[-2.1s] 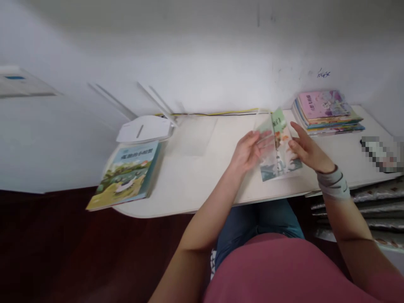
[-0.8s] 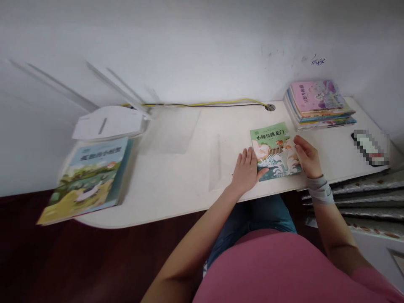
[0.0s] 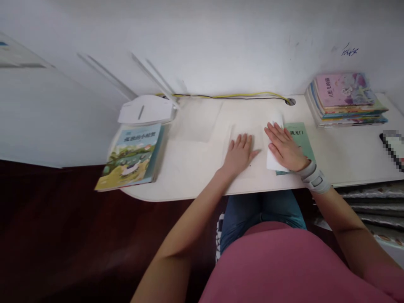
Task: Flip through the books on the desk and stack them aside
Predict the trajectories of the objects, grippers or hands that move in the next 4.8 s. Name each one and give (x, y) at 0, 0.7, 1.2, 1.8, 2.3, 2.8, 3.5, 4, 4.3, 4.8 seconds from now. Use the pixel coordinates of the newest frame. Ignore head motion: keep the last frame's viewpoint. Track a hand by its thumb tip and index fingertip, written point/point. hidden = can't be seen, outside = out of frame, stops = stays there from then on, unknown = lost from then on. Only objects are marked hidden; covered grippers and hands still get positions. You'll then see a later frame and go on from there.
green picture book: (292, 149) (286, 147) (286, 148) (285, 149) (285, 150) (285, 151) (284, 151) (283, 150) stops
left hand: (259, 151)/(252, 137) (256, 155)/(247, 137) (257, 153)/(247, 139) (253, 138)/(246, 128) (253, 136)/(243, 124) (253, 137)/(244, 123) (244, 137)/(247, 137) (243, 135)/(244, 129) (283, 162)/(277, 145) (282, 167)/(279, 148)
right hand: (270, 145)/(262, 129) (259, 147)/(251, 135) (265, 135)/(267, 120) (263, 138)/(264, 126) (262, 139)/(263, 131) (261, 139)/(264, 133) (260, 140)/(263, 132) (268, 130)/(269, 118) (270, 137)/(271, 121) (271, 138)/(268, 123)

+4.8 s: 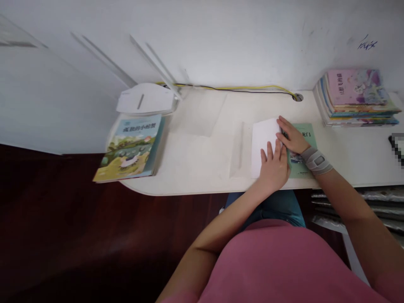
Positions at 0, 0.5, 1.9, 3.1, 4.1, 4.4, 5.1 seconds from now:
green picture book: (285, 149) (283, 150) (281, 151) (270, 150) stops
clear plastic book cover: (243, 150) (243, 150) (243, 150) (270, 145) (268, 144) (271, 149) (270, 148)
left hand: (286, 166)/(284, 146) (281, 165)/(279, 147) (276, 164)/(271, 150) (270, 159)/(263, 132) (242, 128)/(241, 130) (241, 128)/(239, 125) (267, 144)/(262, 130)
right hand: (276, 135)/(273, 120) (272, 138)/(270, 124) (267, 144)/(266, 130) (296, 151)/(292, 150) (290, 127)/(289, 125) (290, 128)/(288, 124) (264, 143)/(264, 130)

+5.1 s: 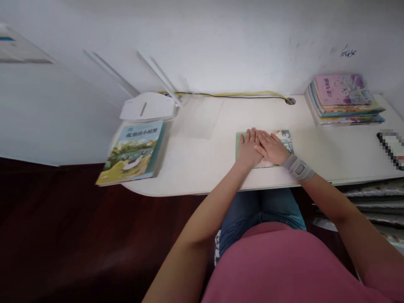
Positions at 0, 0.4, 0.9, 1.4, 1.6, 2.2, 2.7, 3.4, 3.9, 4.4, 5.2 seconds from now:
green picture book: (265, 149) (267, 150) (263, 149) (264, 150) (265, 150) (264, 148) (265, 150) (264, 155) stops
clear plastic book cover: (265, 149) (267, 150) (263, 151) (265, 151) (265, 151) (264, 149) (264, 151) (264, 156) stops
left hand: (262, 145)/(257, 132) (251, 141)/(248, 131) (262, 148)/(260, 134) (240, 140)/(236, 137) (235, 140)/(232, 138) (243, 135)/(242, 126) (241, 134)/(239, 134) (240, 138)/(236, 136) (259, 143)/(259, 137) (250, 139)/(245, 138) (241, 158)/(238, 155)
right hand: (259, 143)/(259, 132) (274, 139)/(274, 132) (258, 144)/(256, 133) (276, 138)/(274, 134) (277, 136)/(277, 136) (277, 134)/(277, 132) (283, 131)/(282, 134) (282, 135)/(289, 142) (264, 144)/(261, 140) (280, 145)/(279, 138) (283, 140)/(279, 135)

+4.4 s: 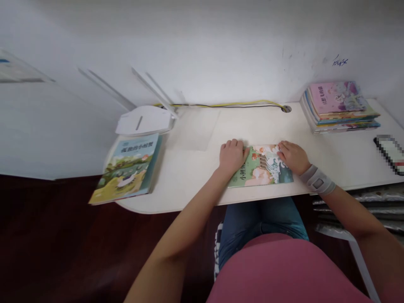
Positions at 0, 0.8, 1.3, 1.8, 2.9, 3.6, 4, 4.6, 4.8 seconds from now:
green picture book: (260, 166) (268, 166) (338, 99) (344, 91) (334, 96) stops
clear plastic book cover: (260, 166) (268, 166) (338, 99) (344, 91) (334, 96) stops
clear plastic book cover: (193, 129) (193, 129) (193, 129) (193, 129) (197, 132) (196, 137) (253, 129) (261, 159) (260, 157)
left hand: (248, 148)/(242, 147) (238, 169)/(235, 166) (292, 110)/(293, 108) (312, 97)/(311, 95) (220, 137)/(222, 133) (194, 138)/(191, 129) (232, 141)/(236, 123) (250, 184)/(250, 171) (253, 182)/(249, 168)
right hand: (278, 152)/(277, 145) (280, 148)/(276, 142) (291, 145)/(288, 139) (289, 143)/(287, 139) (293, 145)/(290, 139) (294, 144)/(292, 138) (257, 163)/(266, 137) (260, 190)/(257, 177) (257, 188)/(253, 174)

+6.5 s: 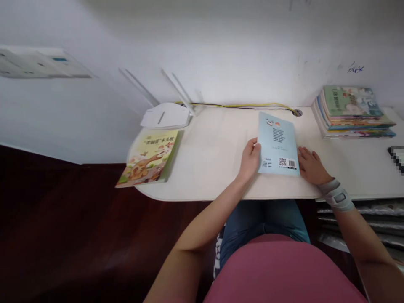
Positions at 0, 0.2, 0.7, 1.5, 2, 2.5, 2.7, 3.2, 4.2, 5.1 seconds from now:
light blue picture book: (278, 146) (269, 149) (256, 153) (254, 153) (252, 152) (253, 148) (254, 148) (267, 151) (264, 148) (260, 149)
left hand: (256, 144)/(260, 140) (248, 147)/(250, 142) (236, 156)/(236, 148) (231, 168)/(234, 157) (230, 167)/(233, 156) (268, 162)/(250, 138) (263, 162)/(244, 138) (292, 170)/(286, 142) (285, 164)/(298, 158) (287, 168)/(291, 161)
right hand: (296, 166)/(294, 155) (294, 166)/(293, 154) (294, 167)/(293, 155) (252, 177)/(252, 170) (253, 168)/(248, 170) (266, 166)/(261, 167) (265, 166)/(262, 171) (295, 158)/(299, 166) (297, 158)/(299, 149) (300, 159)/(300, 148)

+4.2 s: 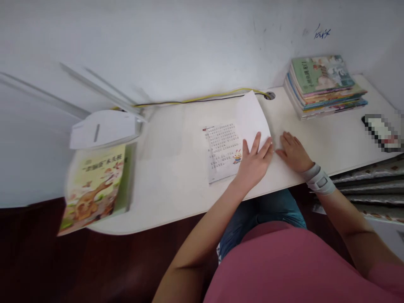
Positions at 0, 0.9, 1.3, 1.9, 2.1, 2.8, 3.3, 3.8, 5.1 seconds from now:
clear plastic book cover: (262, 143) (263, 143) (263, 144) (263, 144) (263, 143) (264, 144) (265, 142) (269, 138) (268, 140)
light blue picture book: (239, 145) (234, 146) (234, 149) (233, 149) (234, 149) (234, 153) (236, 151) (240, 149) (241, 150)
left hand: (266, 157)/(279, 148) (269, 160)/(273, 151) (271, 160)/(274, 151) (270, 159)/(274, 149) (272, 158)/(276, 149) (273, 159)/(269, 147) (273, 154)/(266, 137) (278, 149)/(267, 132) (270, 150)/(262, 134)
right hand: (278, 147)/(279, 137) (282, 147)/(280, 135) (283, 147)/(279, 134) (279, 148)/(279, 138) (281, 147)/(279, 137) (277, 154)/(273, 144) (276, 154)/(276, 133) (277, 153)/(277, 133) (279, 153)/(274, 139)

